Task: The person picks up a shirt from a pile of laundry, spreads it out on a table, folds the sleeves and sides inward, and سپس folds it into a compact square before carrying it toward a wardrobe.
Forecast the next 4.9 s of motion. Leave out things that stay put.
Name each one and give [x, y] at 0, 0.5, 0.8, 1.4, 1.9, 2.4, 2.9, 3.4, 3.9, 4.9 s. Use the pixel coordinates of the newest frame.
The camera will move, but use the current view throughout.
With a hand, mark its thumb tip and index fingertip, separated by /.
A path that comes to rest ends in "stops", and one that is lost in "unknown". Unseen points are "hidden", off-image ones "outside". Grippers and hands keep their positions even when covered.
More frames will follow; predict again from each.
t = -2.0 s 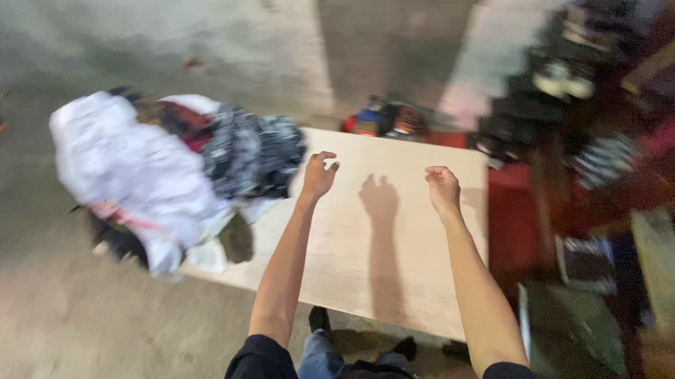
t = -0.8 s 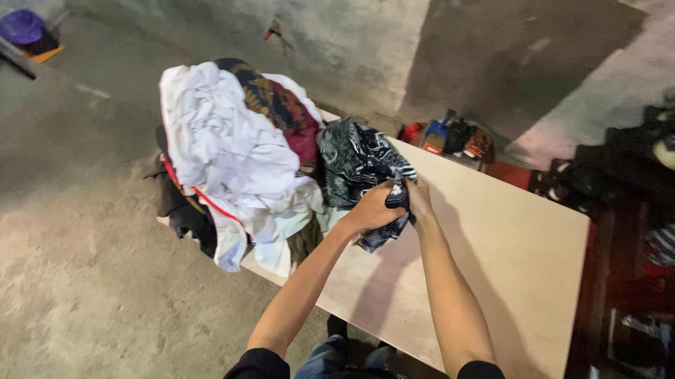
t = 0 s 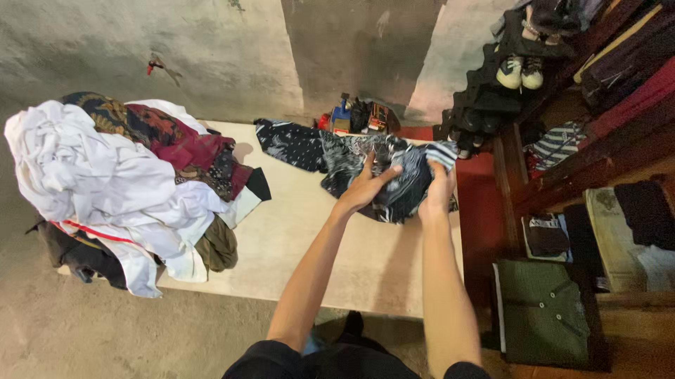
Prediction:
black and white patterned shirt: [374, 171] [357, 188] [342, 184] [362, 194] [354, 202] [372, 181] [328, 163] [333, 152] [326, 172] [268, 160]
left hand: [398, 169]/[371, 151] [323, 191]/[319, 202] [282, 175]/[267, 166] [349, 220]/[350, 219] [322, 174]/[334, 188] [309, 125]/[304, 140] [270, 115]/[269, 125] [244, 100]/[231, 118] [250, 149]/[246, 119] [153, 121]/[159, 94]
right hand: [433, 161]/[434, 153] [401, 207]/[407, 198] [410, 191]/[421, 182] [334, 196]/[342, 191] [373, 182]/[366, 186] [462, 167]/[453, 140] [465, 153]/[463, 129] [474, 101]/[486, 100] [465, 133]/[450, 127] [439, 139]/[444, 118]

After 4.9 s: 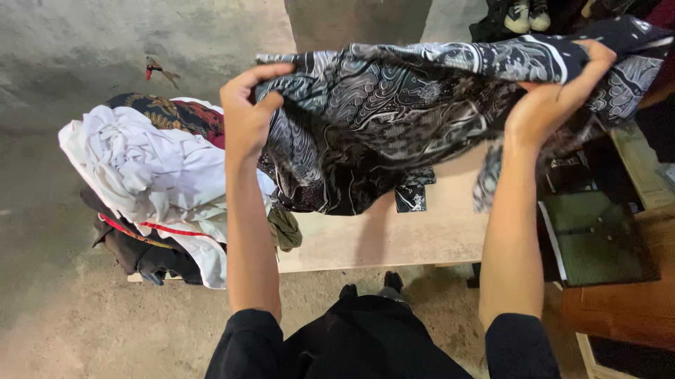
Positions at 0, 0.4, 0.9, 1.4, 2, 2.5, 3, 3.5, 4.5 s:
black and white patterned shirt: [406, 116] [390, 135] [375, 147] [367, 151] [369, 147] [377, 145] stops
left hand: [279, 100]/[287, 71] [314, 98]/[312, 80] [327, 124]/[325, 107] [341, 193]/[331, 212] [325, 166]/[333, 164] [355, 172]/[360, 173] [368, 166]/[360, 153] [331, 173]/[329, 167] [369, 160]/[367, 151]
right hand: [559, 69]/[573, 45] [476, 77]/[480, 59] [423, 104]/[437, 83] [397, 195]/[398, 184] [419, 153]/[422, 149] [433, 149]/[435, 142] [409, 171]/[410, 172] [407, 152]/[401, 151] [412, 145]/[407, 144]

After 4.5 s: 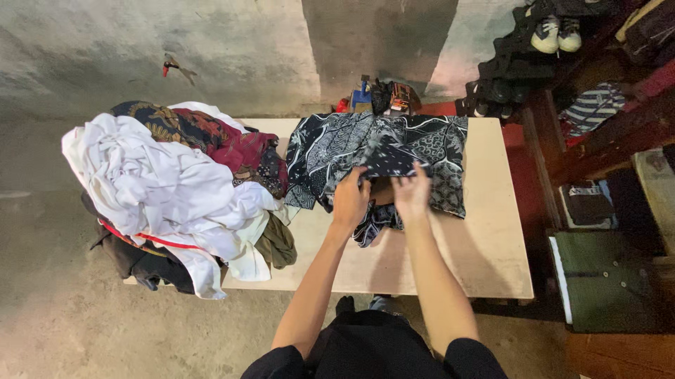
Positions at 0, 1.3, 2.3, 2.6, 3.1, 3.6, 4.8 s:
black and white patterned shirt: [374, 163] [387, 138] [417, 119] [386, 163] [385, 183] [391, 186] [385, 190]
left hand: [365, 180]/[364, 170] [307, 149]/[303, 139] [278, 105]/[276, 89] [287, 180]/[285, 167] [282, 235]/[284, 218] [273, 239]/[268, 224] [297, 282]/[296, 278]
right hand: [414, 164]/[410, 162] [495, 124]/[490, 127] [567, 88]/[566, 98] [488, 178]/[487, 175] [469, 235]/[470, 234] [492, 236]/[497, 234] [473, 243]/[475, 246]

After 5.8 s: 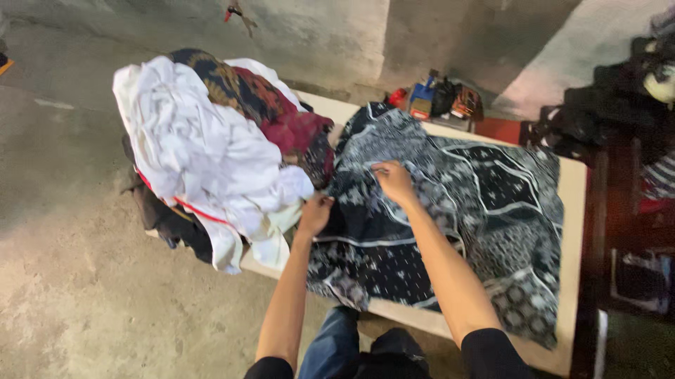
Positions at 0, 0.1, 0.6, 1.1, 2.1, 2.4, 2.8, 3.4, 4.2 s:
left hand: [329, 198]/[327, 198] [332, 194]/[330, 198] [352, 204]/[350, 198] [329, 189]/[315, 173] [313, 203]/[304, 184] [315, 193]/[308, 191] [319, 188]/[313, 187] [319, 204]/[312, 193] [318, 201]/[311, 198]
right hand: [378, 171]/[373, 167] [365, 165]/[358, 161] [347, 167]/[341, 166] [349, 170]/[326, 152] [343, 157]/[339, 150] [345, 154]/[342, 148] [332, 176]/[319, 152] [329, 172]/[321, 165] [332, 163]/[322, 156]

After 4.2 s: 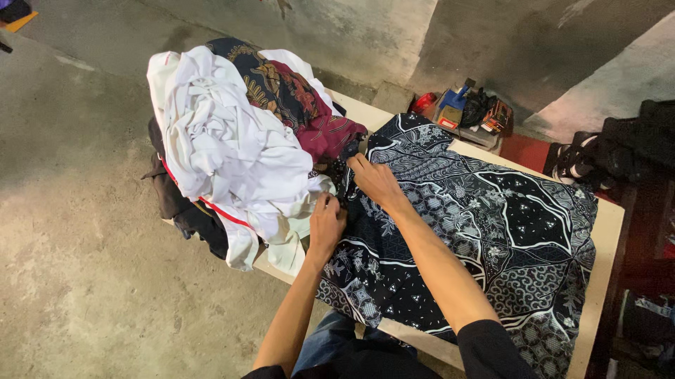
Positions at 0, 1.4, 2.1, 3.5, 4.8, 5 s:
black and white patterned shirt: [457, 238] [453, 233] [457, 232] [447, 232] [458, 220] [455, 218]
left hand: [342, 208]/[335, 205] [331, 207]/[310, 190] [313, 268]/[308, 262] [342, 276]/[343, 266] [342, 205]/[343, 203] [345, 198]/[345, 198]
right hand: [361, 171]/[352, 163] [416, 225]/[412, 209] [435, 320]/[433, 308] [492, 315]/[487, 308] [564, 287]/[566, 279] [545, 278]/[551, 271]

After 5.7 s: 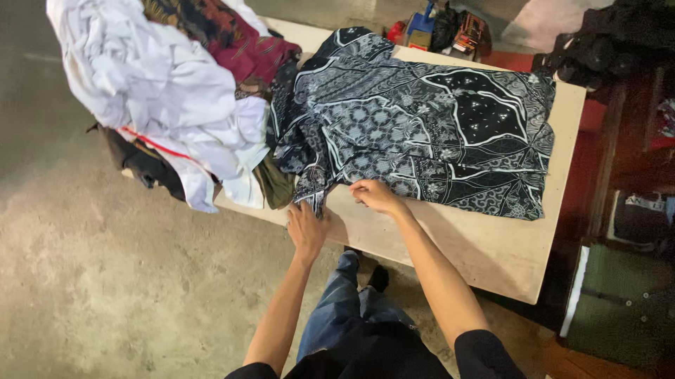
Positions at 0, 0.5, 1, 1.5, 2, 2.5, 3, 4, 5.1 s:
black and white patterned shirt: [411, 135] [409, 133] [408, 136] [406, 119] [397, 121] [402, 120] [408, 129] [400, 127] [403, 126]
left hand: [325, 212]/[304, 204] [299, 195]/[297, 198] [289, 149]/[292, 136] [296, 150]/[288, 126] [294, 132]/[293, 132] [293, 137]/[290, 135] [294, 137]/[291, 133] [323, 165]/[320, 150] [366, 182]/[365, 169]
right hand: [354, 194]/[351, 190] [331, 217]/[330, 203] [352, 165]/[359, 150] [395, 95]/[402, 50] [393, 42]/[375, 21] [446, 93]/[442, 74] [468, 179]/[458, 169] [500, 192]/[504, 170] [494, 206]/[475, 182]

